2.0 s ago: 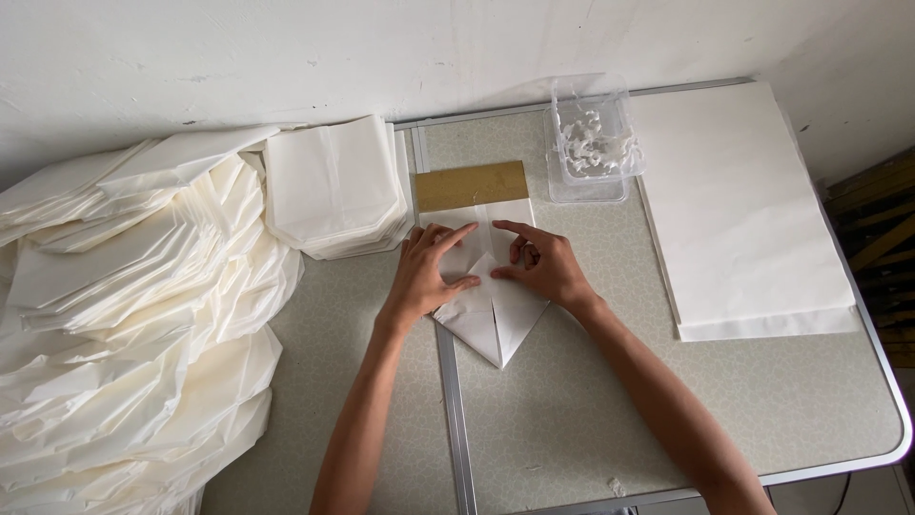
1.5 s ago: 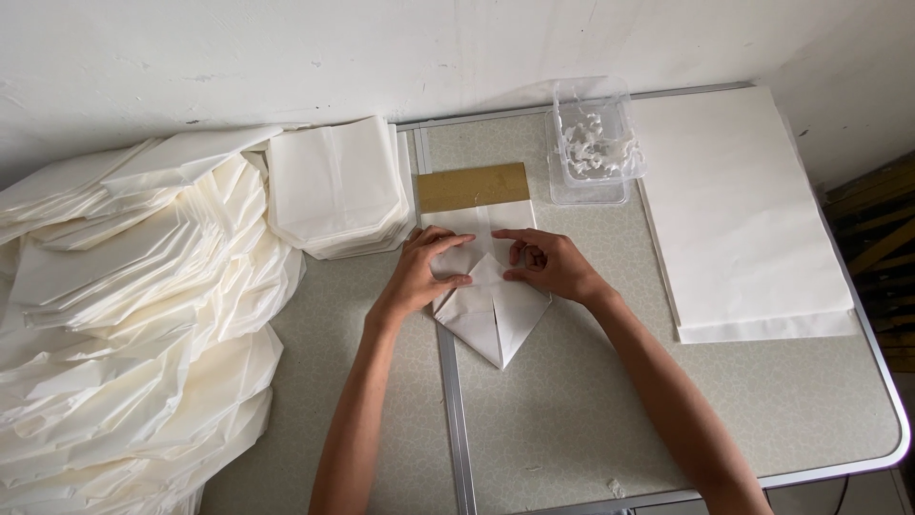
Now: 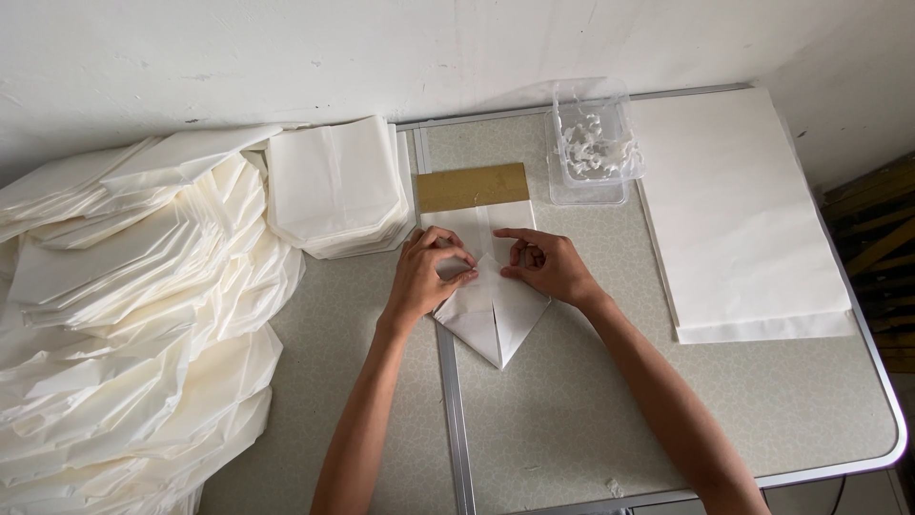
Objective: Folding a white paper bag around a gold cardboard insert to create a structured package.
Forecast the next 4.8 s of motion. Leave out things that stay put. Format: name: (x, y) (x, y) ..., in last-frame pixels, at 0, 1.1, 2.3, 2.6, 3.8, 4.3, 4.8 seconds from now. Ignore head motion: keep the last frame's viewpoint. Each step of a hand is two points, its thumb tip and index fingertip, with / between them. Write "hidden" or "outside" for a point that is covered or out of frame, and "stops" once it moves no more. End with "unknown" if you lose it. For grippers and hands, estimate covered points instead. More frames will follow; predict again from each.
left hand: (474, 279)/(472, 265) (472, 273)/(482, 257) (489, 253)/(480, 256) (490, 255)/(483, 254) (475, 279)/(476, 254) (491, 279)/(478, 248) (457, 289)/(467, 234)

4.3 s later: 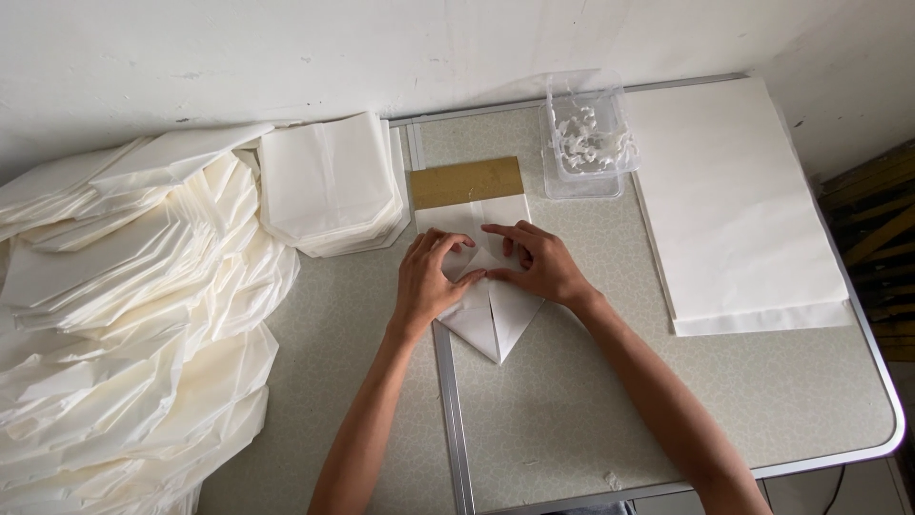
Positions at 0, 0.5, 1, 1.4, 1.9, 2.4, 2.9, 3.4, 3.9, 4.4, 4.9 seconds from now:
left hand: (486, 274)/(473, 244) (452, 285)/(461, 229) (470, 273)/(475, 223) (478, 268)/(476, 249) (477, 260)/(478, 247) (481, 278)/(475, 265) (481, 269)/(472, 247) (482, 267)/(475, 243) stops
right hand: (490, 275)/(488, 227) (490, 274)/(490, 231) (491, 273)/(491, 232) (493, 267)/(492, 228) (498, 268)/(491, 231) (499, 275)/(489, 231) (495, 274)/(487, 226) (496, 339)/(487, 242) (507, 329)/(510, 230) (533, 286)/(529, 218) (508, 311)/(519, 226)

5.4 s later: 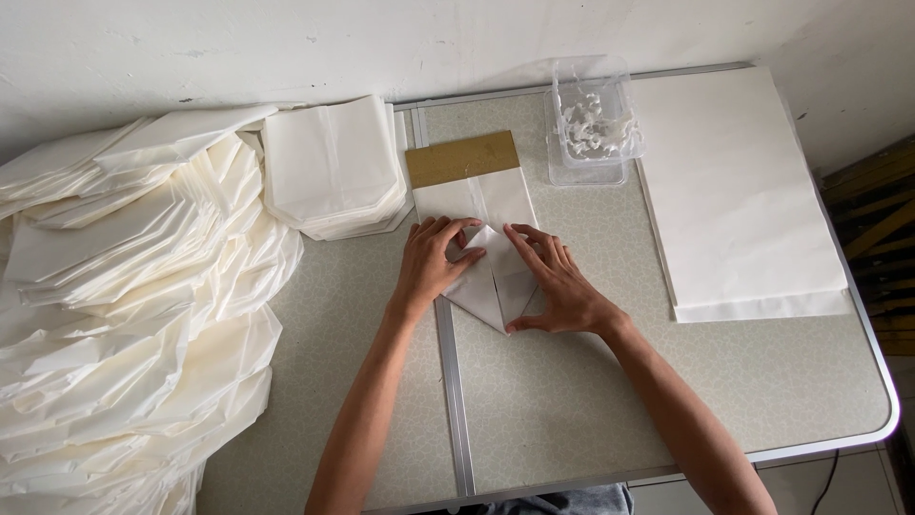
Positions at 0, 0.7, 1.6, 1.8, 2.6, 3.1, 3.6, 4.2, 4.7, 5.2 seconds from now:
left hand: (485, 252)/(481, 222) (484, 253)/(481, 223) (485, 252)/(483, 217) (486, 251)/(482, 217) (485, 285)/(483, 217) (487, 283)/(485, 230) (479, 258)/(481, 250) (491, 270)/(489, 251) (499, 272)/(494, 244) (487, 267)/(478, 254)
right hand: (502, 336)/(504, 230) (455, 291)/(482, 186) (480, 352)/(488, 232) (482, 360)/(488, 231) (489, 280)/(503, 203) (504, 275)/(509, 216) (509, 252)/(501, 228) (516, 261)/(494, 257) (509, 299)/(501, 276) (506, 313)/(483, 306)

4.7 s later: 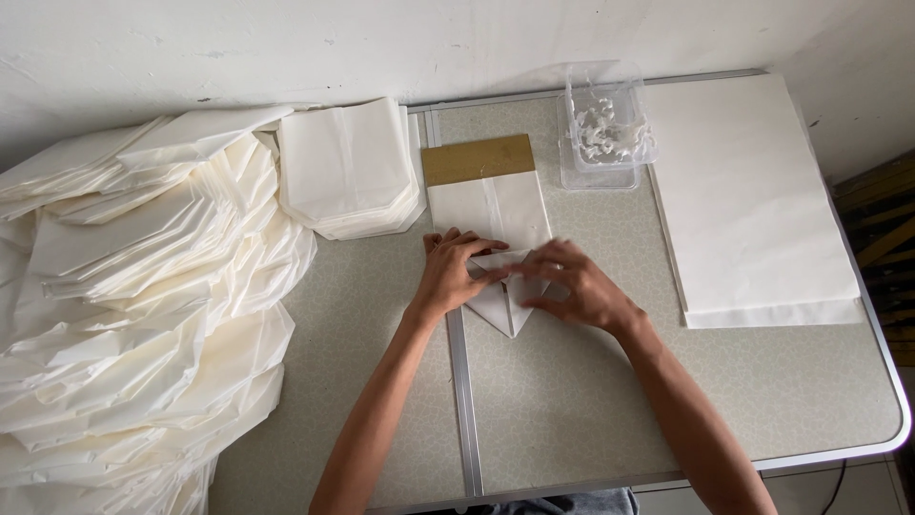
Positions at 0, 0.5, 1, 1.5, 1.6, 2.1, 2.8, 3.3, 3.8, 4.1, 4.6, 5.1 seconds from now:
white paper bag: (495, 240) (495, 238) (493, 235) (491, 231) (490, 231) (490, 232) (496, 229) (497, 229) (513, 237) (526, 242) (514, 243) (582, 227)
gold cardboard insert: (478, 160) (485, 153) (489, 153) (484, 153) (483, 155) (479, 155) (491, 152) (493, 155) (477, 174) (425, 257) (424, 251) (445, 243)
left hand: (510, 275)/(506, 247) (498, 270)/(489, 257) (495, 294)/(490, 277) (492, 297)/(480, 297) (490, 292)/(481, 291) (486, 284)/(480, 230) (489, 292)/(493, 289) (478, 301)/(478, 297) (491, 307)/(476, 275) (406, 284)/(405, 230) (416, 259)/(421, 267) (395, 253)/(401, 261)
right hand: (521, 302)/(512, 279) (517, 317)/(495, 308) (518, 308)/(500, 290) (521, 282)/(515, 235) (520, 280)/(512, 236) (504, 274)/(510, 224) (500, 304)/(489, 278) (499, 312)/(490, 269) (563, 282)/(558, 270) (612, 229)/(615, 194) (592, 233)/(604, 208) (655, 208)/(679, 171)

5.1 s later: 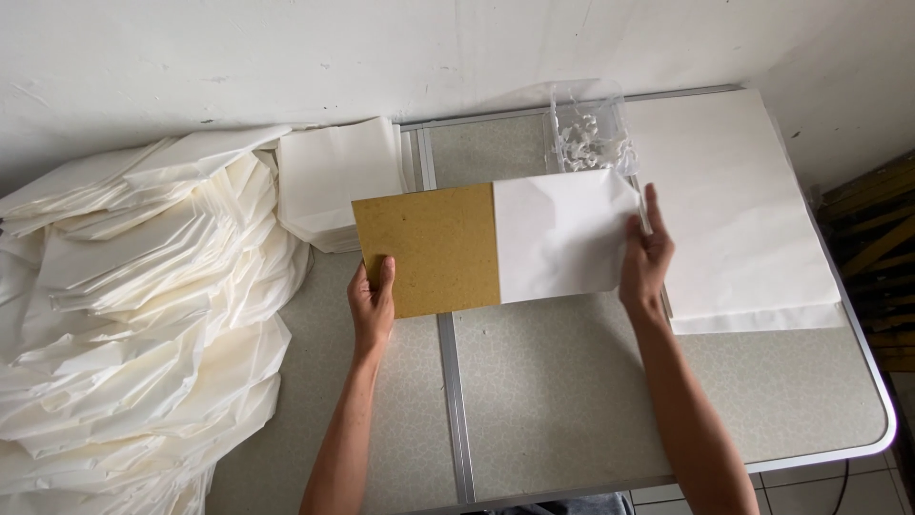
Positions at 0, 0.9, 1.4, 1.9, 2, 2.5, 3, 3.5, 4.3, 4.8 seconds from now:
white paper bag: (566, 236) (556, 205) (566, 182) (471, 242) (476, 247) (493, 243) (492, 241) (494, 246) (496, 246) (480, 213)
gold cardboard insert: (429, 250) (512, 302) (509, 340) (526, 340) stops
left hand: (388, 264)/(394, 271) (431, 301)/(437, 301) (448, 281)/(440, 280) (425, 225)/(414, 214) (391, 224)/(418, 219) (483, 281)/(460, 234) (511, 320)/(499, 274) (490, 315)/(474, 274) (458, 280)/(424, 243) (458, 268)/(463, 232)
right hand: (634, 216)/(655, 181) (563, 264)/(636, 223) (599, 233)/(659, 191) (519, 294)/(521, 251) (517, 290)/(525, 248) (524, 290)/(536, 224) (502, 287)/(505, 242) (533, 274)/(539, 227) (530, 267)/(563, 216) (502, 260)/(538, 185)

